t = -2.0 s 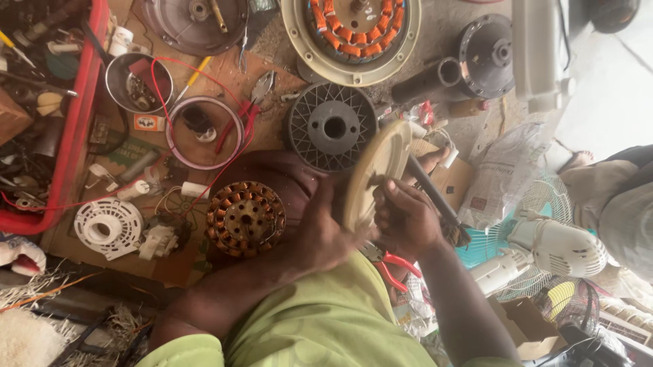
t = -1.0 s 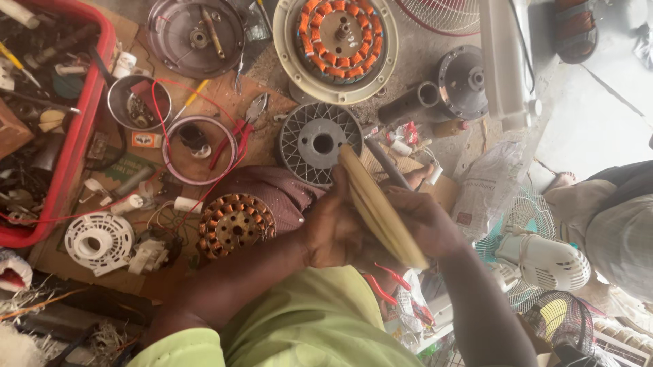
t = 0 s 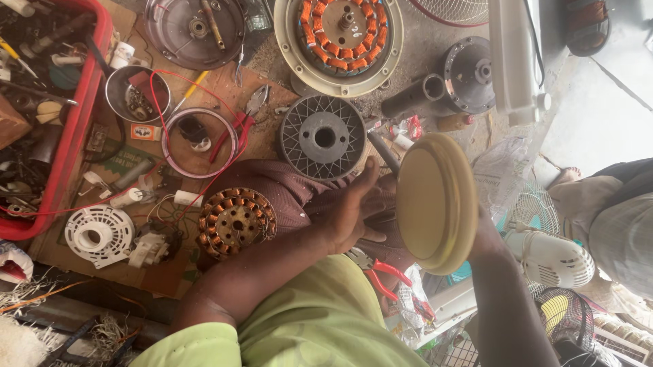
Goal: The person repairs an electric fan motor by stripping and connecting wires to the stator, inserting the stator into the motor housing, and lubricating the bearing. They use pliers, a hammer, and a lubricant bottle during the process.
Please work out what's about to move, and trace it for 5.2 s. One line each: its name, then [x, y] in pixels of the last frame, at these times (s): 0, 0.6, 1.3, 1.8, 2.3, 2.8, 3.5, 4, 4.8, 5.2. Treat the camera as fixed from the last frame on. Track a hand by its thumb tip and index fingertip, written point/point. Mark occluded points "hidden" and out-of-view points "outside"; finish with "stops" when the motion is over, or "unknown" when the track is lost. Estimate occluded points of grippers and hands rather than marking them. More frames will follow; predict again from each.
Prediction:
beige round motor cover with bearing: [437, 204] [448, 200] [412, 209] [334, 188] [300, 166] [309, 162] stops
left hand: [367, 164]/[389, 172] [374, 178]/[386, 178] [366, 173]/[378, 171] [302, 157]/[342, 162] [258, 178]/[260, 159] [277, 167]/[268, 161] [228, 154]/[218, 136] [259, 168]/[237, 144] [384, 204]/[386, 171] [258, 150]/[243, 132]
right hand: [440, 211]/[439, 187] [440, 209]/[448, 178] [408, 218]/[408, 185] [362, 210]/[357, 200] [372, 134]/[380, 131] [339, 69]/[345, 63] [411, 114]/[407, 105] [364, 121]/[376, 98] [417, 220]/[430, 215] [354, 213]/[348, 199]

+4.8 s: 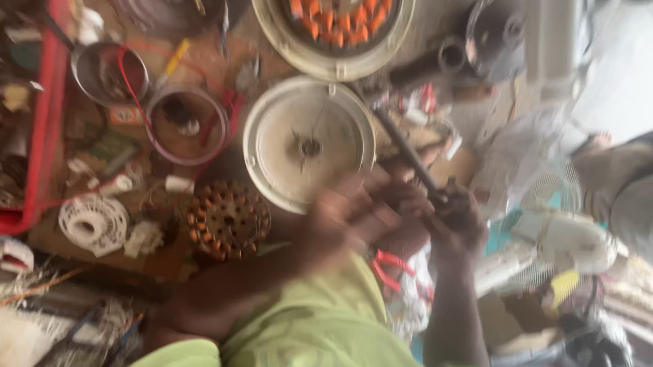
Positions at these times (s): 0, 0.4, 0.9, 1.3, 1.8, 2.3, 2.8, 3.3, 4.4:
beige round motor cover with bearing: [309, 146] [307, 146] [351, 183] [457, 220] [500, 228] [427, 179] [335, 132] [334, 128] [326, 136]
pink plastic ring: [187, 125] [187, 125] [187, 125] [187, 125] [187, 125] [187, 125] [187, 125] [187, 125] [294, 203]
left hand: [386, 207]/[390, 166] [248, 138]/[232, 116] [283, 160]/[281, 131] [356, 158]/[382, 155] [281, 31]/[292, 23] [119, 52]/[120, 54] [155, 138]/[153, 144] [184, 120]/[173, 139] [282, 223]/[280, 174]
right hand: [425, 211]/[440, 205] [356, 204]/[349, 190] [412, 231]/[412, 218] [535, 296]/[544, 279] [588, 308]/[587, 291] [490, 222]/[500, 211] [366, 202]/[362, 198] [356, 197]/[354, 186] [359, 171]/[365, 138]

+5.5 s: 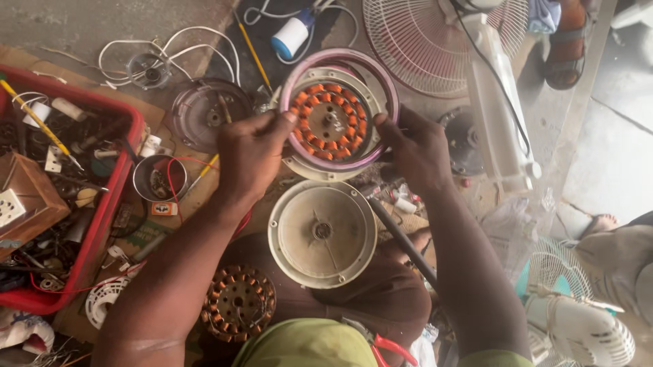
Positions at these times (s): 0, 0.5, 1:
pink plastic ring: [339, 109] [333, 122] [334, 126]
left hand: [290, 115]/[294, 122] [290, 115]/[282, 136] [294, 121]/[288, 141]
right hand: [380, 116]/[377, 114] [370, 118]/[371, 111] [374, 130]/[373, 126]

